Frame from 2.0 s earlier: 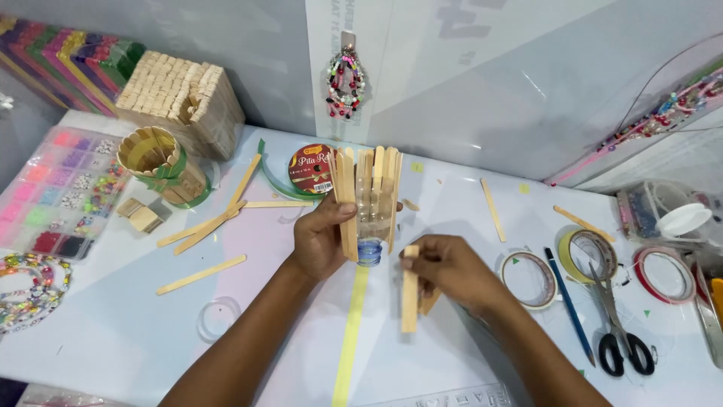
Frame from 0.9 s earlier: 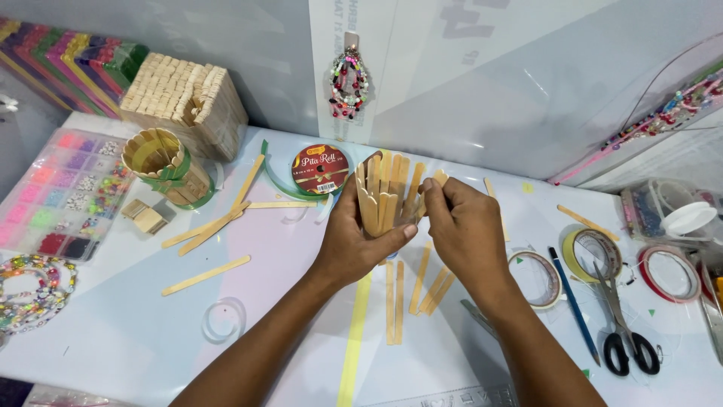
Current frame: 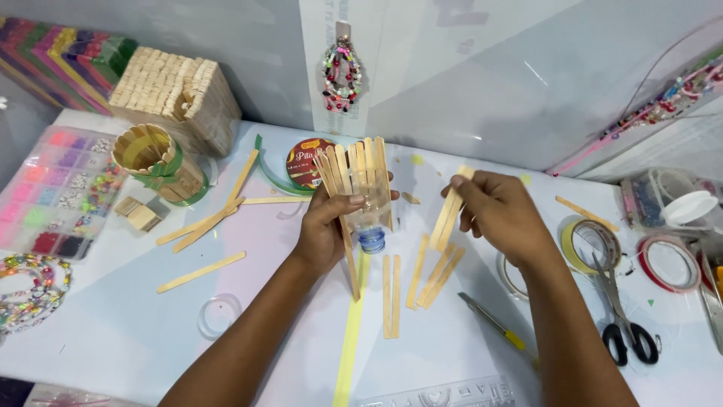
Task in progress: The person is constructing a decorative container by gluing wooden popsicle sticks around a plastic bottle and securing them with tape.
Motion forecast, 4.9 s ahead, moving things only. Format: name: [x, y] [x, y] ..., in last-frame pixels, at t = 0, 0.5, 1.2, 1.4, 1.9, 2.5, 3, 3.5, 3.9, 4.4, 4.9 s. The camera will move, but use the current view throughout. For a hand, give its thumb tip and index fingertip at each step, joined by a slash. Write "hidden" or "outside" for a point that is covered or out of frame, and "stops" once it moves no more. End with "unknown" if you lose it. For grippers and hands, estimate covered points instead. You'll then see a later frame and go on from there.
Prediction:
clear plastic bottle top with blue neck: [367, 210] [374, 207] [403, 228] [398, 230] [418, 225] [420, 229] [418, 234] stops
taped row of popsicle sticks: [355, 179] [364, 177] [406, 202] [405, 203] [424, 204] [428, 209] stops
pair of wooden popsicle sticks: [451, 209] [438, 260] [439, 282] stops
wooden popsicle stick: hidden hidden [435, 213] [434, 216] [447, 217] [454, 230] [472, 228] [469, 227] [461, 228] stops
left hand: [362, 200]/[371, 164] [383, 210]/[380, 170] [415, 253]/[402, 166] [403, 243]/[398, 168] [409, 213]/[410, 187] [417, 230]/[400, 231] [394, 214]/[388, 223] [397, 215]/[390, 224] [399, 215]/[389, 223] [411, 228]/[396, 226] [401, 220]/[389, 224]
right hand: [455, 177]/[450, 201] [438, 238]/[439, 244] [430, 190]/[432, 213] [430, 193]/[426, 213] [450, 197]/[443, 216] [460, 196]/[456, 216] [473, 192]/[471, 211] [467, 193]/[466, 210] [456, 192]/[456, 212] stops

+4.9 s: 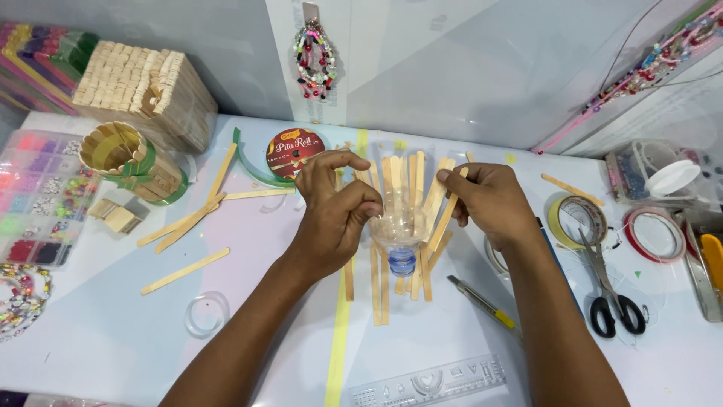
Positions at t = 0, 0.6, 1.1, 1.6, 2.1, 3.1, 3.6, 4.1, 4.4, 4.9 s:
clear plastic bottle top with blue neck: [399, 222] [394, 224] [397, 208] [401, 209] [378, 206] [348, 217] [305, 221] [291, 250] [172, 313] [172, 313]
taped row of popsicle sticks: [407, 196] [401, 187] [427, 184] [431, 186] [422, 183] [416, 184] [446, 189] [427, 189] [408, 214] [382, 237]
wooden popsicle stick: [448, 209] [446, 208] [467, 200] [467, 205] [481, 200] [474, 203] [490, 205] [479, 199] [465, 216] [454, 207]
wooden popsicle stick: hidden hidden hidden hidden hidden hidden hidden [456, 189] [441, 206] [420, 205]
left hand: [381, 206]/[370, 212] [344, 190]/[352, 206] [354, 176]/[379, 191] [395, 206]/[373, 180] [367, 205]/[369, 158] [327, 211]/[341, 170] [284, 184]/[299, 155] [329, 211]/[337, 197] [395, 217]/[388, 168] [384, 208]/[369, 221]
right hand: [442, 174]/[444, 193] [437, 172]/[440, 191] [465, 157]/[462, 175] [466, 159]/[461, 181] [477, 161]/[477, 178] [469, 169]/[470, 186] [484, 169]/[489, 188] [466, 159]/[473, 185] [447, 176]/[455, 200] [450, 165]/[437, 180]

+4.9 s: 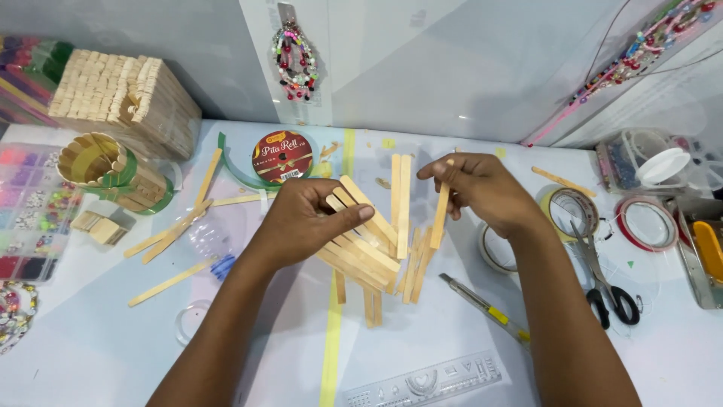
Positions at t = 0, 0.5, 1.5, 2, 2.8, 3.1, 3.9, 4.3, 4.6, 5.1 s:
taped row of popsicle sticks: [367, 240] [371, 246] [371, 252] [374, 246] [382, 267] [381, 254] [371, 229] [375, 231] [372, 248] [390, 248]
wooden popsicle stick: [403, 207] [408, 220] [411, 215] [413, 200] [430, 202] [426, 213] [420, 203] stops
left hand: [368, 211]/[354, 224] [372, 222]/[362, 230] [370, 227]/[364, 235] [374, 219]/[369, 221] [380, 241]/[363, 254] [378, 227]/[365, 239] [363, 202]/[360, 209] [364, 196]/[361, 203] [357, 191]/[349, 204] [365, 196]/[347, 187]
right hand: [435, 163]/[423, 178] [403, 198]/[413, 214] [415, 195]/[425, 216] [419, 176]/[427, 200] [433, 187]/[439, 188] [424, 174]/[423, 180] [402, 222]/[398, 225] [409, 230]/[405, 234] [412, 233]/[411, 237] [421, 237]/[417, 237]

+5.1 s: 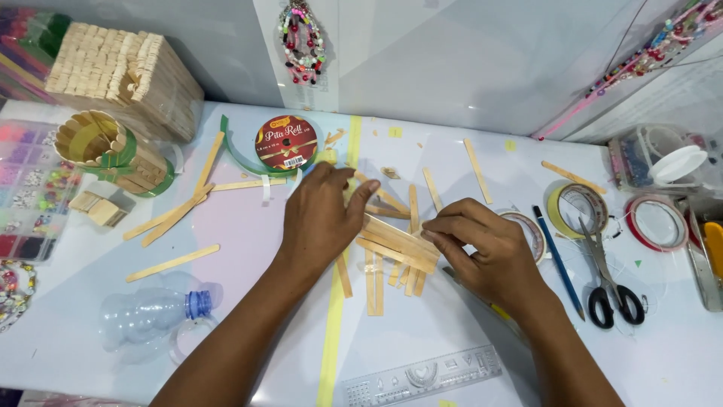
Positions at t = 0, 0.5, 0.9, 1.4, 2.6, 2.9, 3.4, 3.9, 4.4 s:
taped row of popsicle sticks: [395, 240] [409, 247] [407, 243] [399, 238] [401, 236] [404, 225] [386, 205] [379, 212] [390, 231]
strip of clear tape: [419, 231] [422, 227] [419, 223] [435, 225] [435, 230] [443, 222] [429, 227] [425, 240] [471, 238]
left hand: [371, 186]/[352, 175] [405, 234]/[403, 232] [395, 222]/[398, 228] [376, 190]/[383, 198] [396, 241]/[399, 215] [402, 212]/[398, 210] [382, 178]/[379, 180] [376, 175]/[373, 172] [393, 212]/[391, 215]
right hand: [428, 229]/[423, 229] [440, 221]/[434, 222] [442, 221]/[436, 223] [450, 220]/[443, 219] [452, 222]/[455, 220] [456, 218]/[458, 216] [440, 234]/[445, 229] [444, 255]/[446, 248] [499, 232]/[508, 231]

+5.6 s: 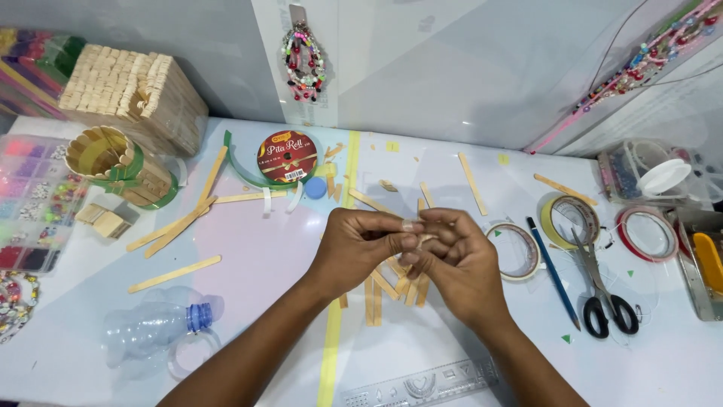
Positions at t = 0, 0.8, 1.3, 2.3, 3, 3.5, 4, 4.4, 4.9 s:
clear plastic bottle top with blue neck: [157, 326] [157, 326] [157, 326] [157, 326] [157, 326] [199, 255] [371, 208] [386, 216] [371, 224]
left hand: [417, 239]/[417, 225] [410, 233]/[405, 247] [434, 260]/[427, 206] [410, 229]/[423, 214] [130, 294]/[48, 253] [187, 275]/[152, 212] [338, 210]/[351, 167] [351, 222]/[367, 186] [345, 225]/[357, 178]
right hand: [410, 254]/[422, 221] [417, 247]/[421, 233] [447, 231]/[450, 226] [427, 226]/[432, 225] [576, 201]/[572, 179] [627, 184]/[610, 214] [581, 250]/[577, 239] [629, 308]/[617, 315] [633, 336]/[623, 327]

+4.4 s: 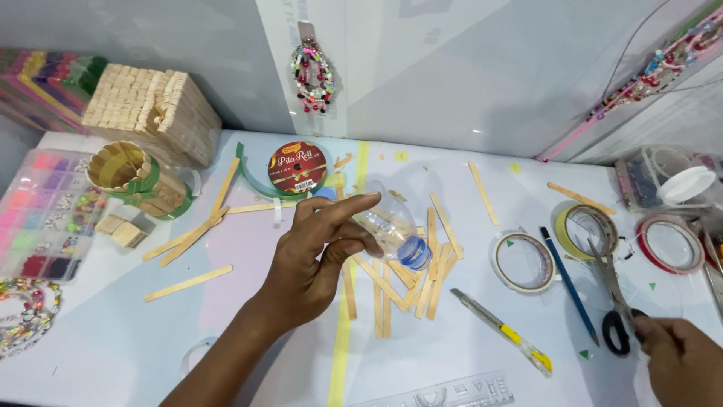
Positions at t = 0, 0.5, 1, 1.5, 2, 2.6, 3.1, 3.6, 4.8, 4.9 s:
clear plastic bottle top with blue neck: [391, 230] [374, 239] [365, 237] [347, 241] [349, 226] [353, 230] [356, 217] [392, 226] [416, 216] [413, 214]
left hand: [357, 235]/[372, 201] [351, 239]/[362, 192] [344, 234]/[351, 184] [351, 218]/[338, 155] [361, 227]/[347, 157] [337, 212]/[339, 151] [334, 211]/[337, 155] [370, 217]/[379, 161] [413, 253]/[380, 148] [411, 252]/[377, 145]
right hand: [648, 321]/[635, 328] [654, 350]/[643, 340] [629, 349]/[641, 351] [630, 359]/[633, 350] [631, 370]/[627, 348] [614, 374]/[619, 371] [636, 369]/[635, 359] [461, 283]/[471, 243] [387, 239]/[404, 201] [387, 241]/[402, 203]

